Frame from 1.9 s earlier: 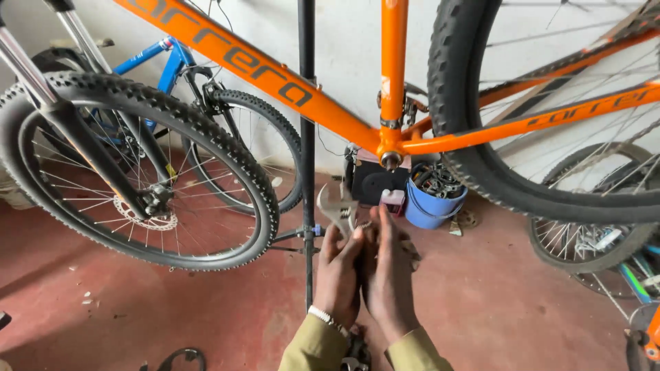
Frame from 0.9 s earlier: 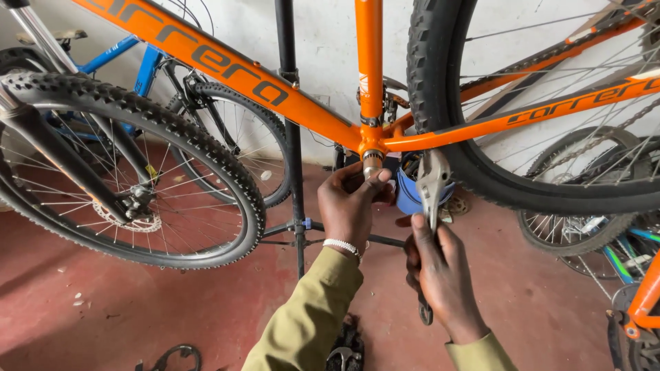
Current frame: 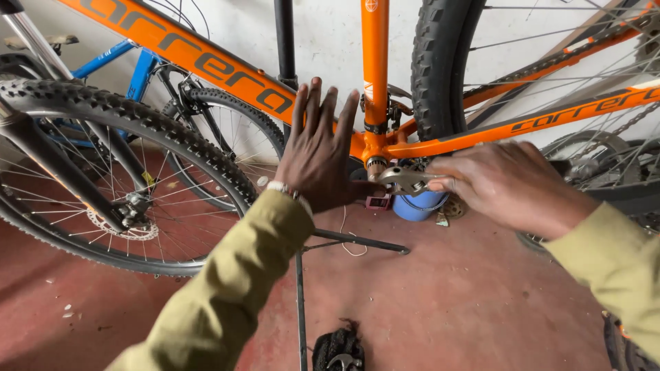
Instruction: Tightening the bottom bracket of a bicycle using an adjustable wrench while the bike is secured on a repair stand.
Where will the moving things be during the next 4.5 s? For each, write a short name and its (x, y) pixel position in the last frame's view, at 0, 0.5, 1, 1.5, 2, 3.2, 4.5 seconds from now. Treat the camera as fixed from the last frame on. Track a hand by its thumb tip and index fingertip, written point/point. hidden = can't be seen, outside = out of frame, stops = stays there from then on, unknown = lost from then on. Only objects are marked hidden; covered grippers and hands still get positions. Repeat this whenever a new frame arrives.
adjustable wrench: (438, 178) (415, 165) (393, 210) (321, 226) (366, 227) (422, 170) (322, 215)
left hand: (390, 190)/(356, 95) (386, 197)/(361, 95) (382, 196)/(356, 93) (372, 191)/(351, 93) (376, 192)/(353, 92) (378, 201)/(356, 96) (369, 183)/(351, 94)
right hand: (436, 182)/(450, 185) (411, 167)/(429, 170) (391, 210)/(381, 222) (335, 223)/(317, 224) (364, 218)/(352, 229) (414, 168)/(424, 174) (326, 222)/(311, 215)

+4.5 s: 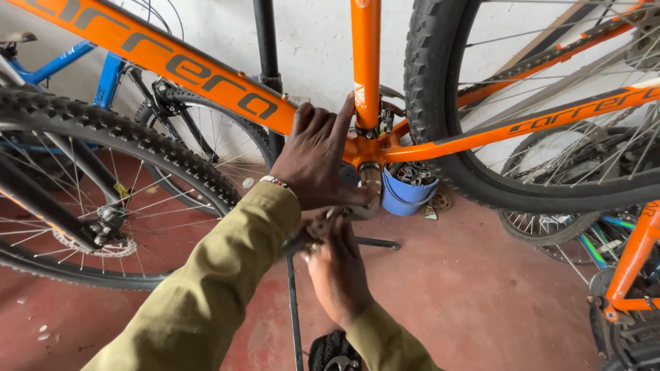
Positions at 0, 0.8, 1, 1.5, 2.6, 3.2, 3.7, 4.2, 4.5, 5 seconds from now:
adjustable wrench: (325, 222) (396, 263) (450, 198) (402, 155) (316, 246) (444, 185) (390, 150) (415, 175) (393, 219) (315, 272)
left hand: (375, 187)/(354, 93) (375, 203)/(353, 95) (379, 196)/(354, 94) (380, 200)/(356, 92) (374, 193)/(351, 93) (379, 193)/(351, 94) (380, 194)/(350, 93) (383, 200)/(352, 95) (383, 201)/(348, 93) (375, 191)/(347, 92)
right hand: (330, 230)/(314, 222) (391, 261)/(380, 258) (444, 203)/(442, 210) (402, 161)/(423, 149) (327, 242)/(307, 238) (441, 190)/(446, 202) (394, 141)/(404, 156) (422, 171)/(425, 187) (384, 218)/(379, 229) (328, 258)/(311, 272)

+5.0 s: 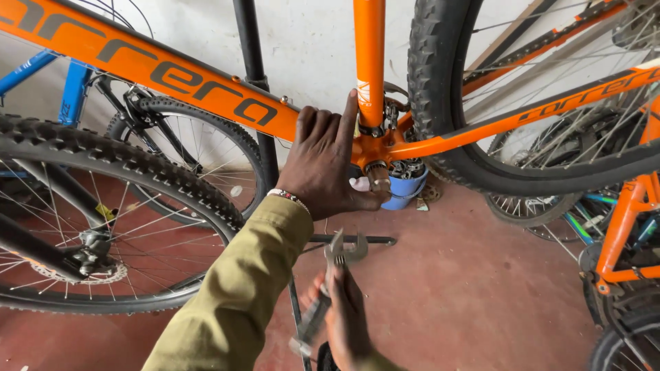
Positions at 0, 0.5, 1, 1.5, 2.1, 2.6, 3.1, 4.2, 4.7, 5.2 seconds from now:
adjustable wrench: (330, 283) (459, 177) (409, 152) (402, 166) (342, 222) (425, 247) (428, 166) (335, 212) (442, 251) (421, 157)
left hand: (388, 193)/(353, 93) (393, 197)/(357, 95) (394, 200)/(358, 95) (401, 198)/(359, 96) (391, 203)/(358, 95) (393, 200)/(355, 98) (393, 199)/(357, 96) (386, 194)/(352, 91) (385, 186)/(354, 90) (392, 200)/(355, 91)
right hand: (342, 267)/(325, 283) (464, 180)/(450, 174) (418, 145)/(444, 145) (396, 153)/(412, 164) (357, 220)/(342, 228) (416, 251)/(418, 264) (420, 168)/(455, 158) (339, 218)/(327, 202) (432, 246)/(428, 252) (414, 168)/(444, 147)

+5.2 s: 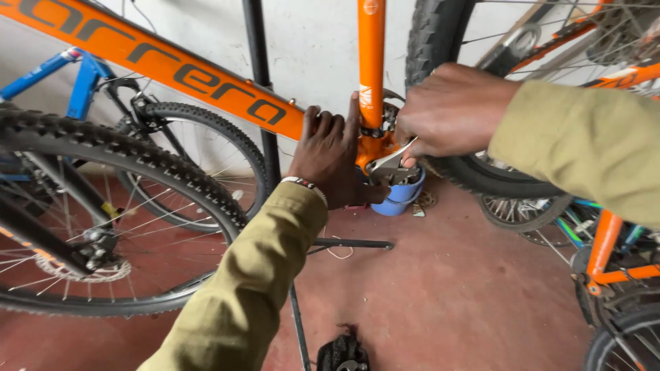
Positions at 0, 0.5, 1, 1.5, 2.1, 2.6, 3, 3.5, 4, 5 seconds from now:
adjustable wrench: (412, 150) (394, 159) (410, 203) (334, 214) (318, 237) (397, 261) (449, 169) (392, 155) (427, 186) (384, 277)
left hand: (387, 192)/(353, 92) (394, 185)/(355, 94) (397, 200)/(353, 94) (379, 197)/(343, 92) (375, 195)/(344, 91) (385, 202)/(348, 133) (391, 199)/(352, 144) (383, 188)/(357, 143) (385, 198)/(354, 147) (371, 196)/(347, 146)
right hand: (406, 161)/(433, 142) (392, 170)/(398, 145) (402, 206)/(411, 226) (340, 211)/(334, 190) (335, 228)/(308, 242) (396, 264)/(385, 266) (455, 169)/(486, 177) (376, 132)/(398, 136) (432, 189)/(440, 192) (386, 270)/(363, 281)

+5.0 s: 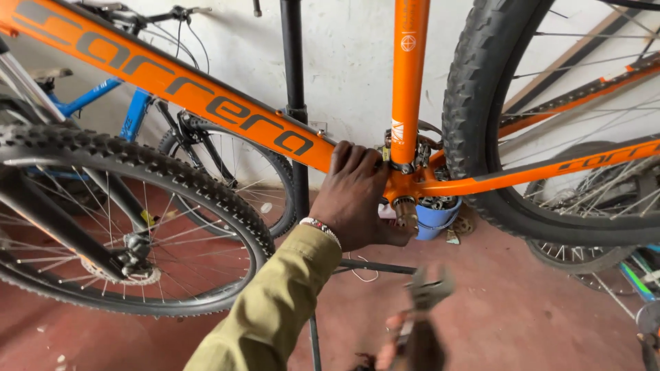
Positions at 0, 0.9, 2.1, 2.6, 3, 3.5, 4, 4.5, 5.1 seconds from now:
adjustable wrench: (415, 319) (440, 198) (424, 256) (352, 288) (475, 260) (476, 195) (465, 218) (368, 253) (464, 291)
left hand: (407, 234)/(384, 180) (422, 234)/(396, 183) (421, 234)/(396, 178) (411, 232)/(389, 181) (412, 233)/(394, 180) (417, 224)/(398, 185) (413, 235)/(395, 183) (420, 236)/(394, 178) (420, 239)/(396, 165)
right hand: (418, 311)/(392, 320) (445, 194)/(464, 166) (422, 254)/(414, 279) (373, 277)/(336, 311) (464, 258)/(470, 283) (459, 215)/(527, 179) (449, 229)/(508, 216) (392, 250)/(356, 274) (460, 290)/(456, 315)

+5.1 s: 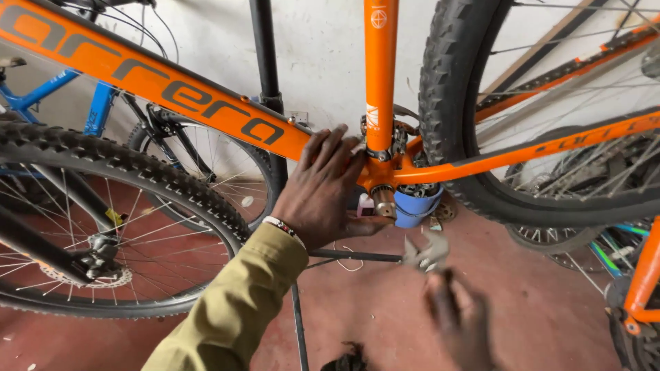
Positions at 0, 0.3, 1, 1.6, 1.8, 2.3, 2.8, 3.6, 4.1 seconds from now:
adjustable wrench: (437, 280) (474, 212) (380, 163) (421, 191) (431, 225) (335, 249) (423, 279) (426, 188) (434, 201)
left hand: (390, 230)/(364, 154) (394, 231)/(361, 163) (389, 223)/(390, 150) (391, 231)/(354, 175) (396, 237)/(355, 174) (386, 239)/(353, 172) (387, 232)/(354, 171) (392, 224)/(356, 172) (400, 234)/(359, 174)
right hand: (432, 279)/(429, 305) (468, 220)/(498, 210) (364, 174)/(369, 166) (406, 208)/(457, 175) (424, 237)/(441, 237) (361, 245)/(321, 265) (422, 271)/(412, 296) (414, 200)/(459, 173) (420, 208)/(460, 196)

